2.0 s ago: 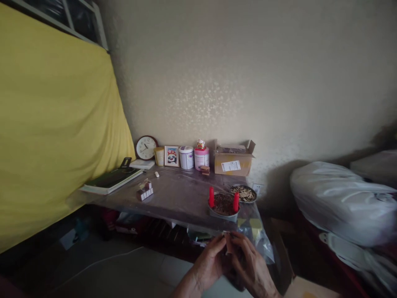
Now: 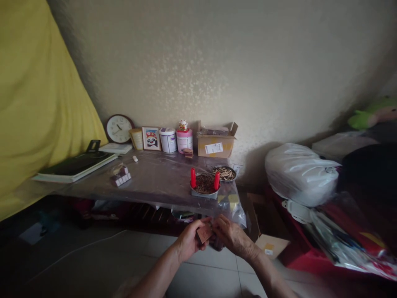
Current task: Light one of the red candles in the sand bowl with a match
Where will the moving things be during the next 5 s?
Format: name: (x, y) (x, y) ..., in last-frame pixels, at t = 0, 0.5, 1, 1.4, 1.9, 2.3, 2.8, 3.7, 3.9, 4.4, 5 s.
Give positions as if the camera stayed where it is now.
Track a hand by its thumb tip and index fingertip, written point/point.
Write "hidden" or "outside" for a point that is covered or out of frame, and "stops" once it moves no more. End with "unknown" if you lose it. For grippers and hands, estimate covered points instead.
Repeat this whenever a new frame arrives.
small brown matchbox: (205, 233) (204, 232) (205, 233) (205, 232) (204, 231) (202, 225) (202, 224) (208, 212) (205, 213) (207, 213) (208, 214)
left hand: (205, 224)/(212, 219) (205, 223)/(212, 217) (205, 224)/(213, 218) (205, 223)/(214, 218) (204, 222)/(213, 216) (201, 215)/(206, 207) (201, 215)/(205, 214) (205, 215)/(206, 206) (203, 214)/(205, 207) (206, 214)/(208, 210) (208, 216)/(208, 212)
right hand: (215, 227)/(214, 232) (219, 224)/(215, 228) (216, 222)/(216, 224) (217, 219)/(217, 221) (218, 217)/(218, 219) (216, 221)/(215, 215) (204, 236)/(205, 215) (219, 217)/(218, 208) (225, 210)/(223, 206) (225, 210)/(224, 206) (223, 213)/(220, 211)

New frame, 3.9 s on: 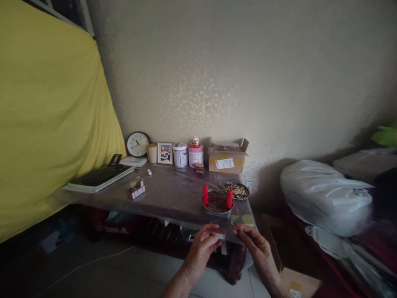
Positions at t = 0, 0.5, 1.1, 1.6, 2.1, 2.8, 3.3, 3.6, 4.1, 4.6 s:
wooden matchstick: (231, 230) (233, 231) (232, 231) (230, 233) (230, 233) (230, 224) (229, 222) (229, 225) (226, 226) (241, 221)
left hand: (216, 235)/(218, 227) (220, 236)/(221, 230) (221, 238)/(222, 233) (223, 240)/(223, 233) (223, 240)/(223, 234) (215, 231)/(217, 226) (214, 228)/(215, 226) stops
right hand: (240, 232)/(237, 227) (239, 232)/(238, 227) (238, 235)/(234, 233) (236, 237)/(234, 233) (236, 238)/(235, 235) (237, 226)/(235, 224) (238, 233)/(233, 229) (236, 231)/(231, 229) (234, 235)/(228, 232) (246, 225)/(242, 225)

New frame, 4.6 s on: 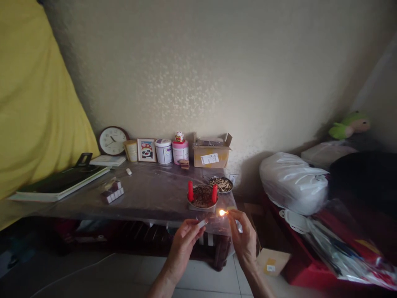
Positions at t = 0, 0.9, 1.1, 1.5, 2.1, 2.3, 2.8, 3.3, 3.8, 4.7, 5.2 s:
wooden matchstick: (226, 214) (237, 207) (235, 206) (233, 199) (228, 186) (227, 182) (222, 183) (220, 184) (220, 184) (219, 185) (232, 178)
right hand: (230, 217)/(227, 217) (242, 212)/(239, 213) (241, 211)/(237, 211) (238, 202)/(234, 203) (234, 187)/(234, 188) (232, 183)/(232, 184) (227, 184)/(227, 186) (225, 184)/(223, 186) (225, 184)/(223, 186) (224, 185)/(223, 186) (241, 179)/(241, 182)

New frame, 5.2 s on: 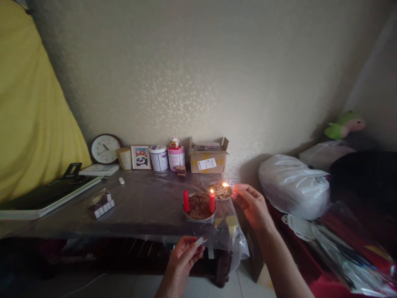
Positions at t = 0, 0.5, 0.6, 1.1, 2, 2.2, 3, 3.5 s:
small brown matchbox: (200, 241) (201, 241) (202, 241) (201, 241) (206, 246) (206, 245) (209, 254) (207, 254)
wooden matchstick: (229, 186) (249, 191) (258, 194) (241, 198) (228, 189) hidden hidden hidden
left hand: (196, 242)/(198, 242) (196, 242)/(198, 243) (196, 243)/(199, 244) (195, 242)/(197, 243) (200, 246)/(201, 247) (199, 245)/(201, 247) (208, 256)/(206, 253) (209, 257)/(205, 250)
right hand: (239, 188)/(240, 190) (259, 194)/(257, 196) (256, 195)/(255, 199) (251, 196)/(250, 201) (231, 193)/(229, 195) (226, 188)/(225, 189) (211, 259)/(211, 256) (209, 260)/(207, 257)

